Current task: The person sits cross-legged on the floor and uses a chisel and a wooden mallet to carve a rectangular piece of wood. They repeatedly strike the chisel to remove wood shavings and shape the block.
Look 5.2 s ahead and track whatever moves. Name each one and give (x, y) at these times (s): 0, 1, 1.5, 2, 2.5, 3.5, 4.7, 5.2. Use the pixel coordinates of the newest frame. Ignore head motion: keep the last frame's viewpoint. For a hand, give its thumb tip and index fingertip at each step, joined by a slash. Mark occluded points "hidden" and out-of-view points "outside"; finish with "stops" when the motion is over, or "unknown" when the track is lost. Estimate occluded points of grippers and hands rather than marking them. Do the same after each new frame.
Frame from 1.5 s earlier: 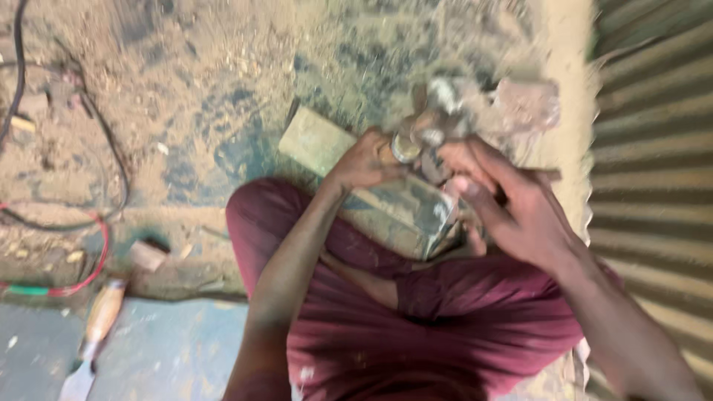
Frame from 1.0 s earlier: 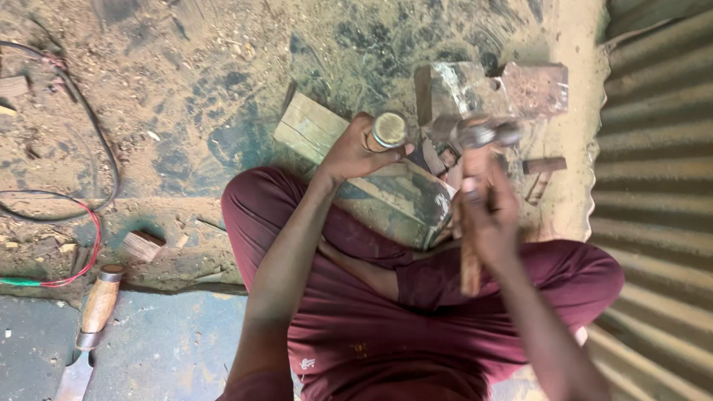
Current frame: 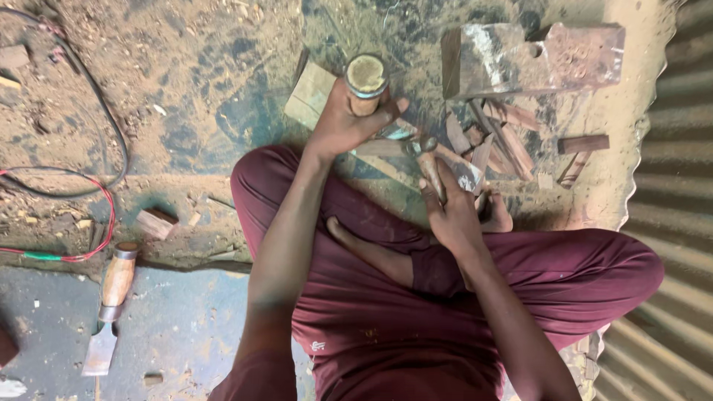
wood-handled chisel with dark blade: (364, 100) (384, 118) (394, 113) (400, 116) (391, 124) (331, 72) (407, 100) (414, 99)
ball-peen hammer with wooden handle: (438, 189) (438, 191) outside (572, 190) (453, 195) (452, 184) (528, 173) (498, 154)
left hand: (400, 109)/(381, 109) (418, 131)/(409, 125) (415, 139)/(412, 127) (420, 149)/(419, 128) (412, 134)/(415, 118) (347, 59)/(341, 42) (428, 132)/(429, 96) (429, 136)/(436, 109)
right hand: (423, 184)/(436, 156) (424, 182)/(438, 156) (590, 224)/(579, 185) (469, 200)/(481, 141) (441, 182)/(450, 151) (435, 173)/(447, 143) (515, 189)/(523, 171) (489, 165)/(507, 108)

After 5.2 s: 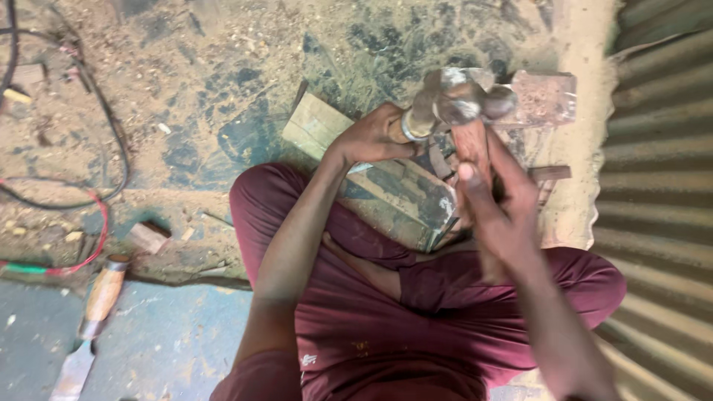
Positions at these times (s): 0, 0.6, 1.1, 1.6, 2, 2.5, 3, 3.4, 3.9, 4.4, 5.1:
wood-handled chisel with dark blade: (403, 129) (325, 98) (358, 110) (381, 115) (407, 127) (430, 141) (425, 149) (415, 143) (415, 135) (352, 102) (391, 112)
ball-peen hammer with wooden handle: (476, 167) (432, 211) (427, 207) (425, 210) (444, 225) (643, 239) (575, 187) (496, 201) (431, 217) (430, 215) (442, 238)
left hand: (416, 160)/(421, 138) (336, 87)/(342, 90) (385, 114)/(378, 111) (413, 128)/(389, 132) (424, 154)/(418, 107) (438, 168)/(438, 150) (437, 172)/(439, 151) (428, 168)/(435, 149) (434, 148)/(436, 137) (368, 81)/(370, 94) (423, 111)/(409, 125)
right hand: (469, 176)/(481, 131) (415, 203)/(424, 181) (413, 206)/(422, 182) (411, 206)/(423, 184) (432, 210)/(436, 185) (569, 199)/(591, 159) (533, 201)/(542, 169) (485, 196)/(494, 158) (416, 209)/(428, 187) (416, 204)/(426, 184) (431, 207)/(427, 192)

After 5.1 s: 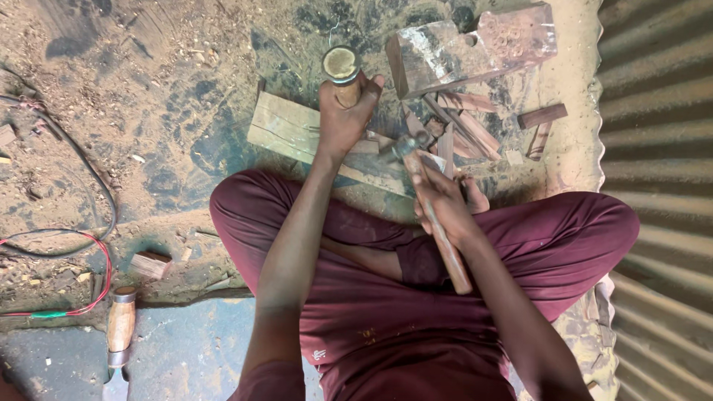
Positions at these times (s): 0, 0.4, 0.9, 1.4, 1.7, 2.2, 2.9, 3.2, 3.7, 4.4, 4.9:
wood-handled chisel with dark blade: (346, 91) (352, 93) (357, 91) (358, 89) (342, 101) (346, 101) (389, 127) (382, 152) (297, 111) (326, 111) (327, 111)
ball-peen hammer with wooden handle: (431, 212) (432, 223) (429, 223) (431, 225) (435, 230) stops
small dark brown wood piece: (367, 146) hidden hidden hidden (366, 144) (367, 147) (357, 149) (352, 150) (344, 151) (374, 107) (370, 121)
left hand: (380, 83)/(369, 101) (390, 87)/(374, 99) (394, 84)/(377, 97) (396, 85)/(381, 92) (379, 90)/(361, 100) (383, 90)/(367, 98) (415, 138)/(416, 112) (408, 156)/(403, 118) (327, 95)/(313, 109) (340, 82)/(343, 80) (354, 86)/(346, 105)
right hand: (415, 181)/(411, 166) (422, 191)/(408, 193) (421, 191)/(405, 195) (424, 184)/(429, 165) (369, 159)/(376, 129) (371, 159)/(374, 134) (384, 95)/(372, 37) (368, 93)/(348, 67) (353, 163)/(355, 134) (382, 134)/(386, 125) (418, 100)/(409, 109)

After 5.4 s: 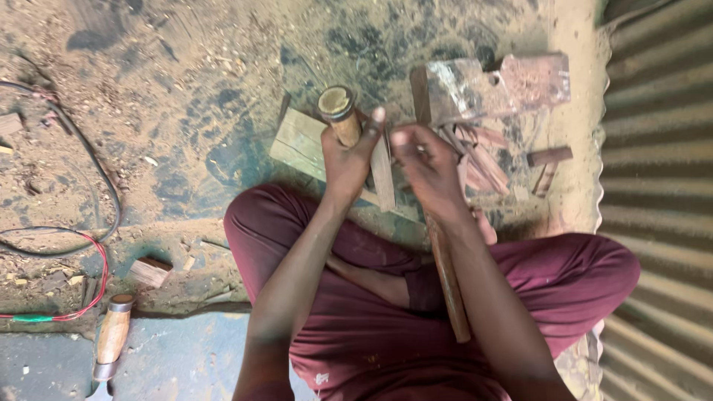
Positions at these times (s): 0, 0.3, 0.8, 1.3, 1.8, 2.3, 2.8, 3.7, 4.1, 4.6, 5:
wood-handled chisel with dark blade: (348, 130) (335, 134) (298, 128) (374, 148) (337, 134) (338, 126) (342, 130) (248, 114) (257, 112) stops
small dark brown wood piece: (381, 170) (382, 163) (331, 146) (405, 180) (553, 176) (563, 177) stops
small light brown wood piece: (491, 167) (491, 167) (491, 167) (491, 167) (491, 167) (491, 147) (506, 141) (348, 167) (351, 167) (357, 163) (354, 162)
left hand: (377, 115)/(368, 131) (363, 115)/(354, 123) (308, 93)/(304, 107) (398, 139)/(389, 144) (338, 96)/(342, 104) (338, 85)/(342, 88) (341, 86)/(342, 95) (208, 76)/(224, 74) (231, 75)/(248, 74) stops
right hand: (397, 138)/(394, 138) (422, 140)/(419, 146) (462, 136)/(469, 124) (422, 196)/(419, 186) (542, 173)/(558, 160) (483, 151)/(493, 139) (505, 148)/(498, 137) (369, 177)/(370, 165) (362, 187)/(365, 161) (374, 170)/(373, 161) (359, 176)/(359, 159)

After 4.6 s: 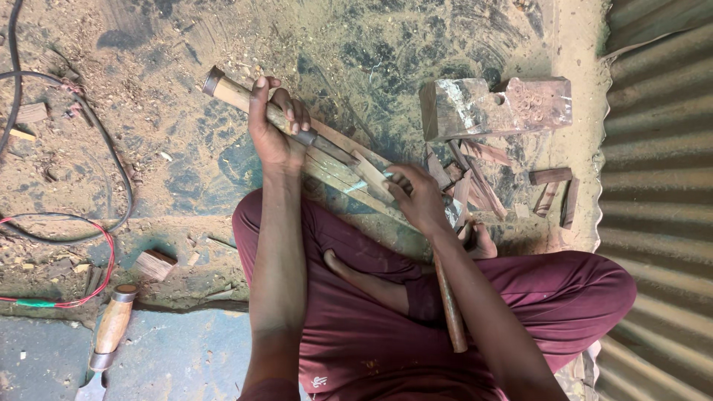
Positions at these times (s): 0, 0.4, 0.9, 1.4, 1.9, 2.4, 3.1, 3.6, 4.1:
wood-handled chisel with dark blade: (281, 121) (280, 123) (279, 120) (283, 125) (283, 123) (287, 123) (362, 135) (401, 136) (432, 137)
small light brown wood piece: (373, 176) (369, 175) (371, 172) (373, 185) (362, 174) (365, 178) (372, 185) (385, 187) (375, 181)
left hand: (260, 84)/(276, 85) (260, 85)/(275, 86) (264, 85)/(279, 92) (269, 90)/(284, 96) (265, 88)/(278, 95) (275, 91)/(286, 102) (385, 139)/(380, 142) (432, 150)/(422, 141) (461, 162)/(455, 131)
right hand: (388, 185)/(387, 176) (372, 189)/(373, 174) (376, 191)/(383, 168) (385, 182)/(385, 162) (368, 194)/(377, 154) (376, 198)/(389, 158) (385, 200)/(381, 180) (389, 204)/(388, 197) (393, 195)/(393, 189)

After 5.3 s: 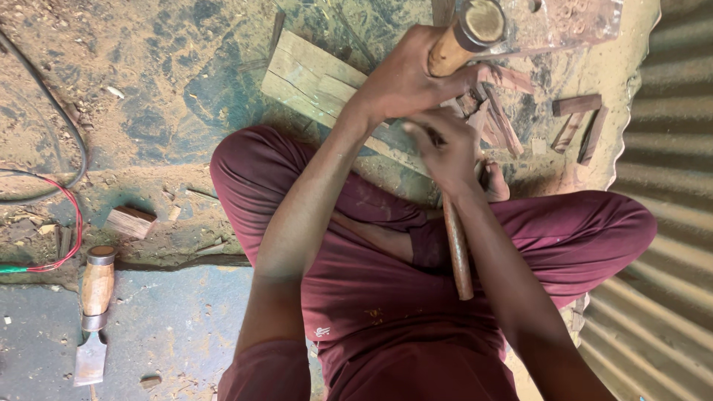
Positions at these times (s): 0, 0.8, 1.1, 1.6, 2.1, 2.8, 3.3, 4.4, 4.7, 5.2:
wood-handled chisel with dark blade: (449, 56) (433, 71) (438, 82) (434, 99) (419, 106) (416, 112) (420, 113) (337, 78) (309, 67) (435, 112)
ball-peen hammer with wooden handle: (455, 226) (470, 199) (675, 179) (537, 158) (589, 176) (519, 162) (533, 167) (428, 147) (428, 149) (429, 163)
left hand: (482, 80)/(471, 71) (464, 86)/(457, 78) (463, 100)/(462, 84) (458, 117)/(461, 99) (440, 133)/(449, 109) (447, 138)/(449, 117) (444, 143)/(448, 119) (372, 87)/(368, 87) (308, 22)/(309, 37) (443, 119)/(452, 99)
right hand: (408, 129)/(409, 115) (452, 181)/(456, 170) (606, 181)/(607, 175) (540, 176)/(548, 151) (550, 192)/(573, 165) (512, 186)/(537, 141) (516, 180)/(542, 138) (409, 142)/(414, 117) (409, 148)/(419, 118) (403, 153)/(414, 137)

